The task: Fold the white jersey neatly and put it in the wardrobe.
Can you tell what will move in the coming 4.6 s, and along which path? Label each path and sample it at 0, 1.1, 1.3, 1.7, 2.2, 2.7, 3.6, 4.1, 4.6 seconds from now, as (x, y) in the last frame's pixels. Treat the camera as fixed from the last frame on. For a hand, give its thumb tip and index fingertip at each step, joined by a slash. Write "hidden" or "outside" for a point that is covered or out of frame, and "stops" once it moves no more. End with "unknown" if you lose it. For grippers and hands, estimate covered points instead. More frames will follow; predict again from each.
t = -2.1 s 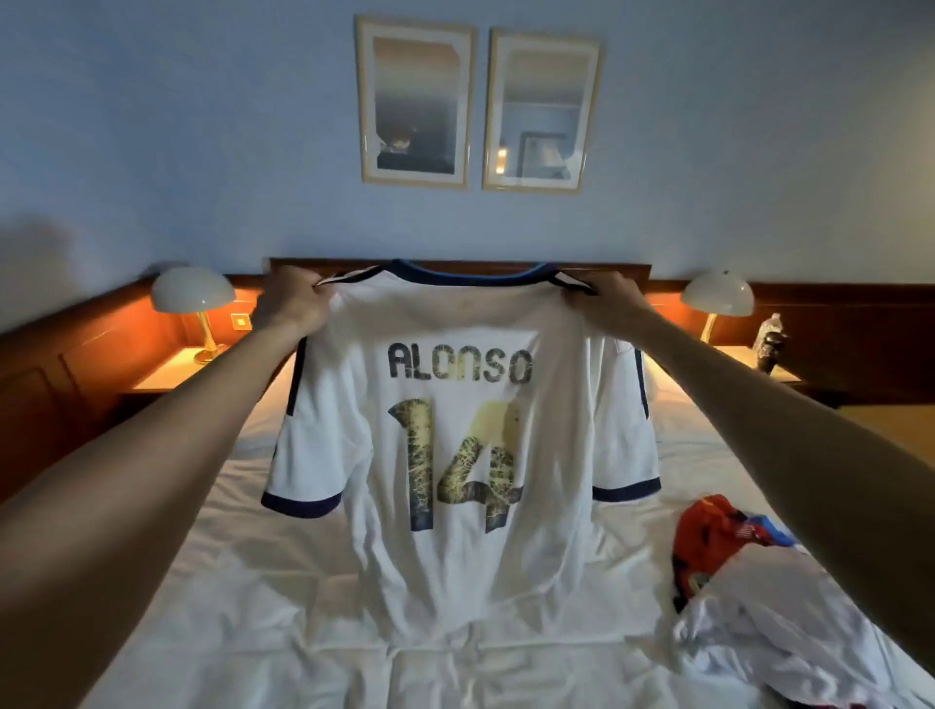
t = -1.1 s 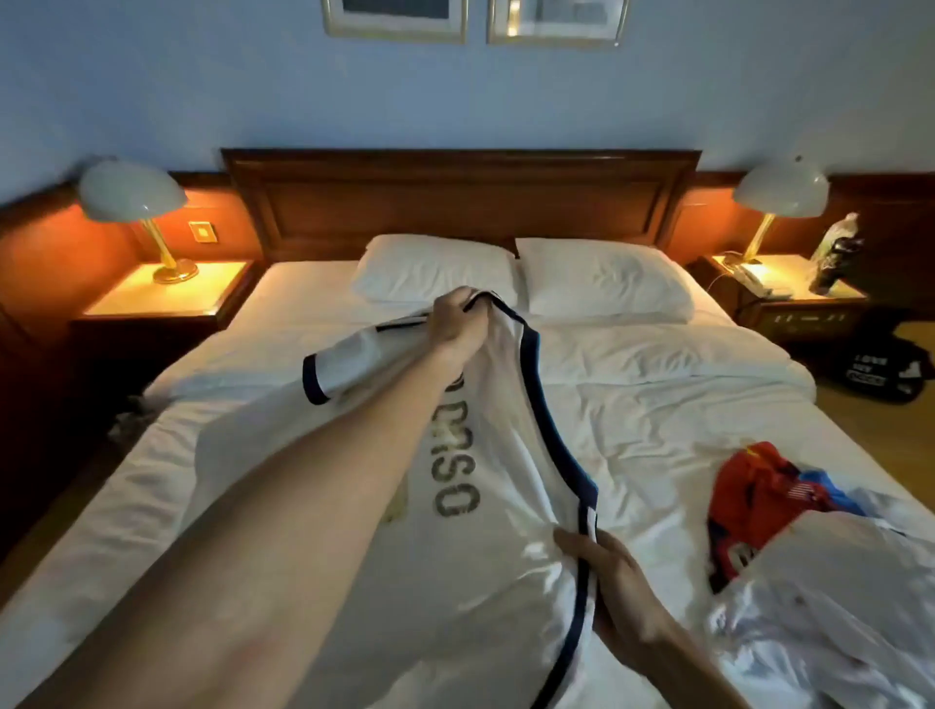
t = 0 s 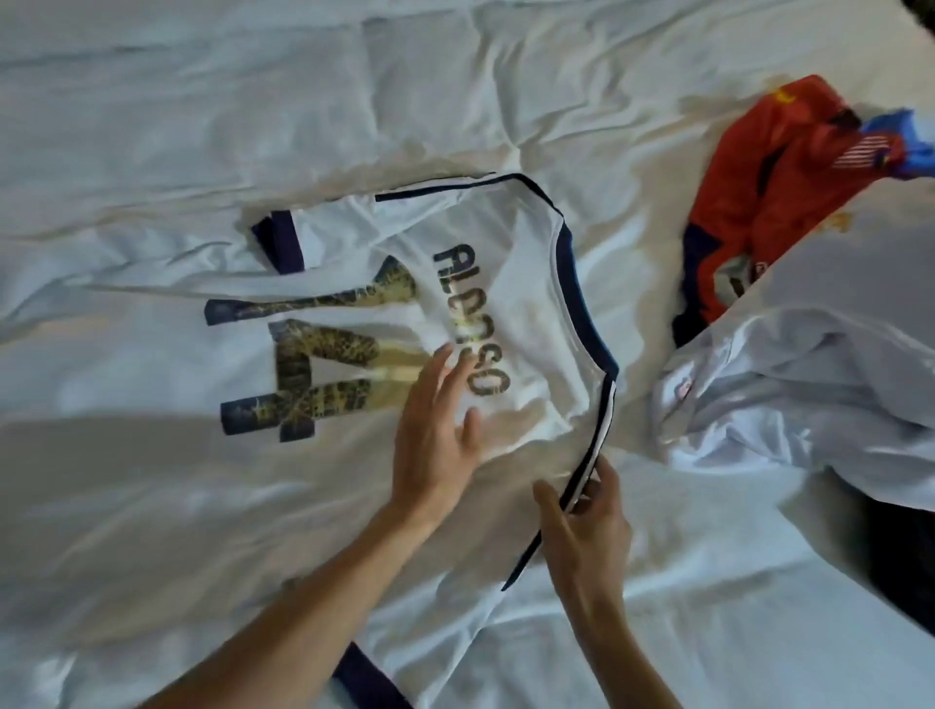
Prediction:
white football jersey: (278, 402) (277, 396) (276, 400) (255, 426) (251, 429) (247, 416) (248, 420) (266, 410) (280, 401)
left hand: (469, 406)/(468, 350) (129, 625)/(110, 546) (39, 648)/(42, 550) outside/(25, 635) (339, 622)/(384, 557) (364, 631)/(384, 564) (367, 625)/(373, 604) (426, 418)/(424, 378) (403, 340)/(394, 291)
right hand: (541, 482)/(570, 459) (256, 634)/(251, 551) (257, 604)/(242, 548) (239, 690)/(255, 585) (515, 535)/(580, 519) (502, 629)/(538, 641) (586, 695)/(627, 670) (612, 370)/(607, 358) (409, 225)/(398, 188)

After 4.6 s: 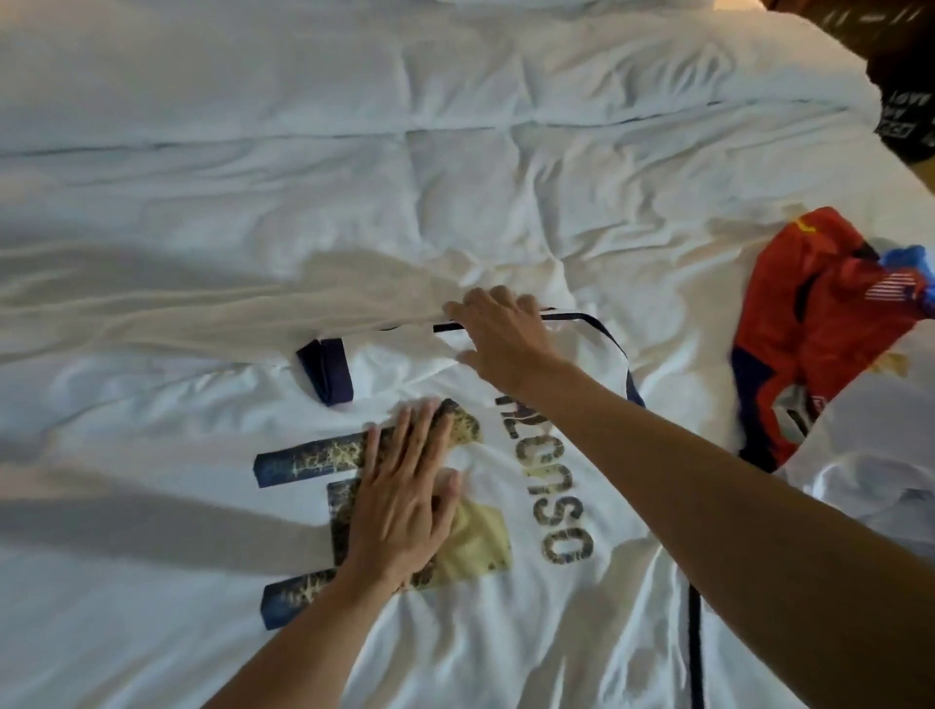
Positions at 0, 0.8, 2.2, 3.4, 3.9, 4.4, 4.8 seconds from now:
white football jersey: (314, 548) (324, 531) (356, 523) (316, 536) (309, 547) (288, 562) (288, 562)
left hand: (452, 471)/(442, 413) (457, 471)/(445, 416) (39, 341)/(21, 365) outside outside outside/(347, 703) outside
right hand: (460, 345)/(449, 305) (534, 342)/(562, 297) (173, 430)/(179, 376) (199, 653)/(211, 571) outside/(219, 655) outside/(519, 672) outside

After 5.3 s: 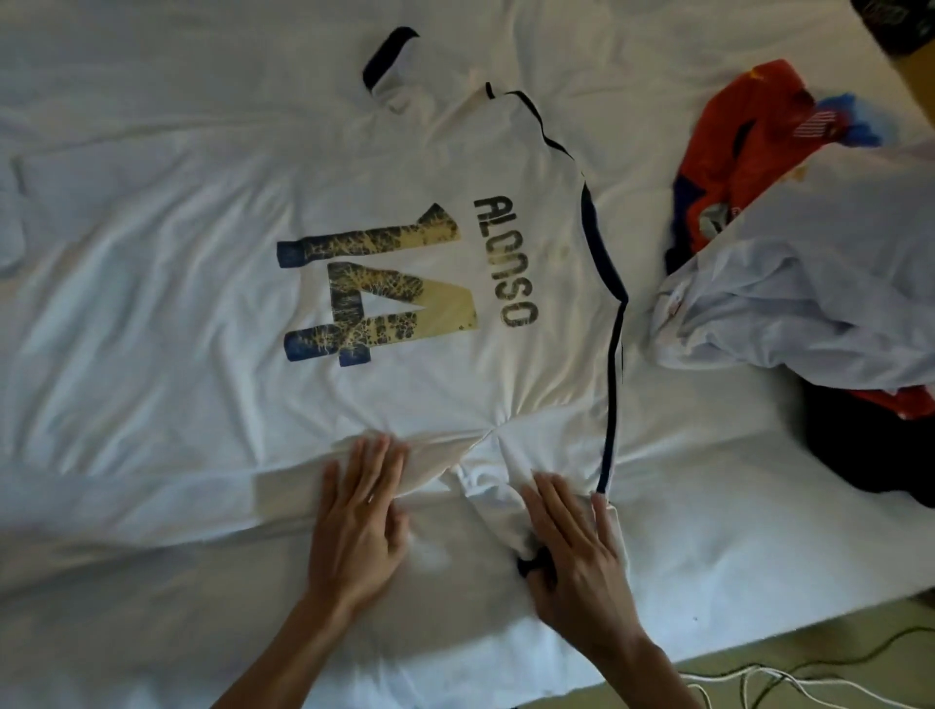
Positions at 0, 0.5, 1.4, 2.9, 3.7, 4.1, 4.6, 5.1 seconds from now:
white football jersey: (318, 314) (321, 302) (320, 286) (319, 268) (321, 281) (322, 272) (330, 268) (325, 274)
left hand: (392, 510)/(399, 448) (371, 397)/(377, 400) (374, 343)/(374, 335) (1, 371)/(13, 398) (402, 383)/(408, 351) (405, 380)/(404, 344) (453, 382)/(442, 338) (463, 283)/(438, 255)
right hand: (539, 567)/(527, 487) (557, 341)/(553, 333) (588, 328)/(591, 304) (295, 313)/(303, 322) (491, 251)/(478, 245) (514, 262)/(514, 214) (576, 294)/(580, 297) (503, 219)/(510, 196)

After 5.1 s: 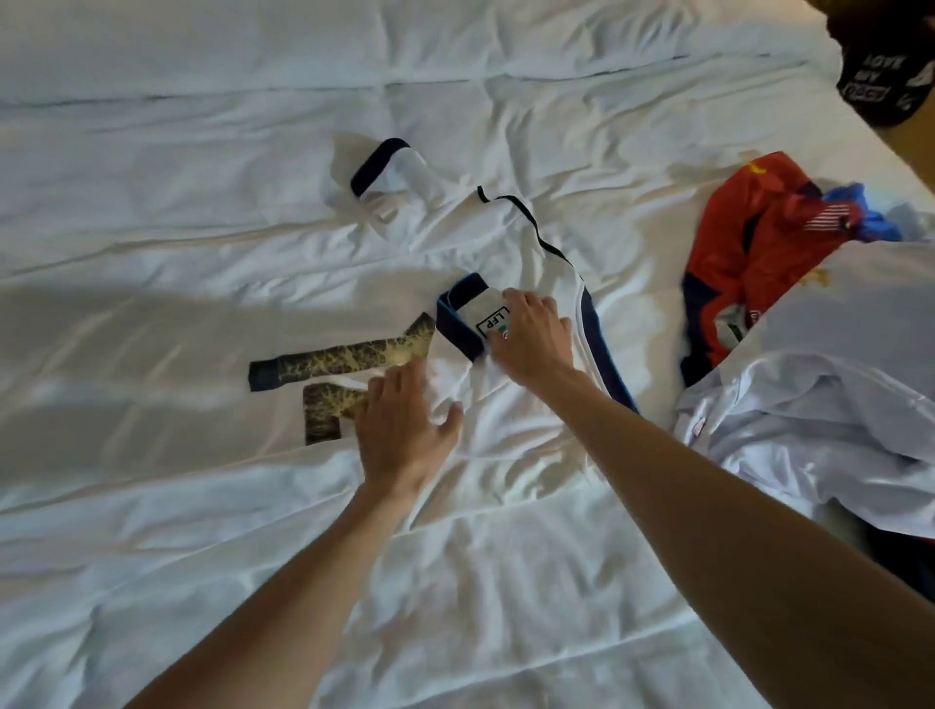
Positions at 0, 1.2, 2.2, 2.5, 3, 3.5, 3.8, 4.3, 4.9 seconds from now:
white football jersey: (299, 398) (291, 394) (270, 389) (268, 382) (294, 391) stops
left hand: (454, 406)/(425, 374) (171, 502)/(164, 487) outside (310, 478)/(323, 447) (423, 496)/(408, 435) (430, 495)/(393, 434) stops
right hand: (498, 330)/(505, 304) (279, 519)/(286, 467) (219, 517)/(225, 457) (462, 365)/(424, 313) (494, 320)/(484, 318) (524, 467)/(507, 440) (502, 477)/(487, 450) (572, 420)/(577, 403) (470, 455)/(469, 404)

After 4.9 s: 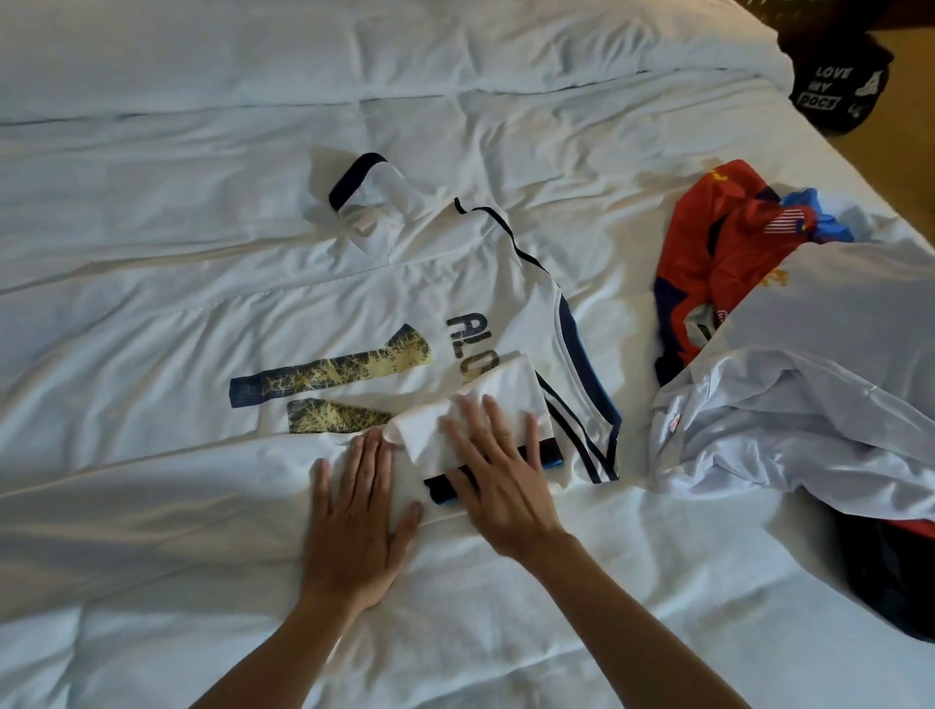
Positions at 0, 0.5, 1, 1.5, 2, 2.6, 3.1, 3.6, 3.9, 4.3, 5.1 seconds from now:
white football jersey: (280, 401) (286, 395) (286, 395) (286, 395) (294, 396) (292, 427) (287, 416) (289, 421) (287, 422) (290, 425) (289, 417)
left hand: (412, 504)/(382, 446) (369, 496)/(332, 448) (75, 545)/(17, 521) (249, 296)/(255, 262) (241, 282)/(242, 268) (267, 365)/(288, 340) (361, 409)/(392, 353) (362, 421)/(397, 351) (371, 417)/(388, 347) (383, 412)/(394, 356) (398, 301)/(394, 329)
right hand: (455, 461)/(453, 410) (414, 465)/(423, 407) (296, 502)/(295, 453) (361, 218)/(334, 185) (398, 205)/(398, 197) (456, 395)/(448, 364) (449, 249)/(512, 272) (487, 296)/(510, 268) (511, 345)/(504, 295) (517, 381)/(504, 383) (464, 281)/(470, 286)

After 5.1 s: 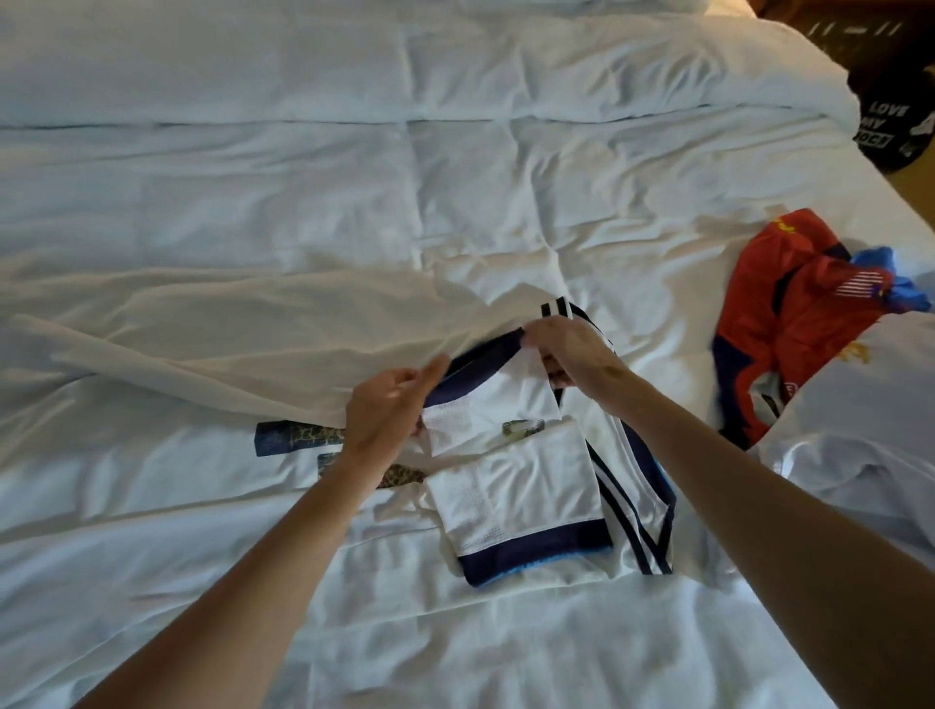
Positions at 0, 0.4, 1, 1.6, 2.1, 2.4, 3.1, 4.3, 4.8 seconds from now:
white football jersey: (314, 468) (316, 469) (359, 464) (357, 469) (326, 481) (326, 481) (326, 481) (345, 480) (388, 482)
left hand: (445, 359)/(436, 383) (438, 392)/(421, 391) (74, 387)/(105, 351) outside (331, 494)/(332, 428) (370, 485)/(366, 427) (371, 483)/(355, 426) (18, 428)/(43, 411) (267, 349)/(248, 380)
right hand: (517, 339)/(520, 340) (543, 376)/(538, 336) (257, 427)/(251, 401) (284, 457)/(264, 449) (457, 399)/(445, 377) (513, 392)/(520, 367) (462, 410)/(479, 360) outside (279, 613)/(319, 589)

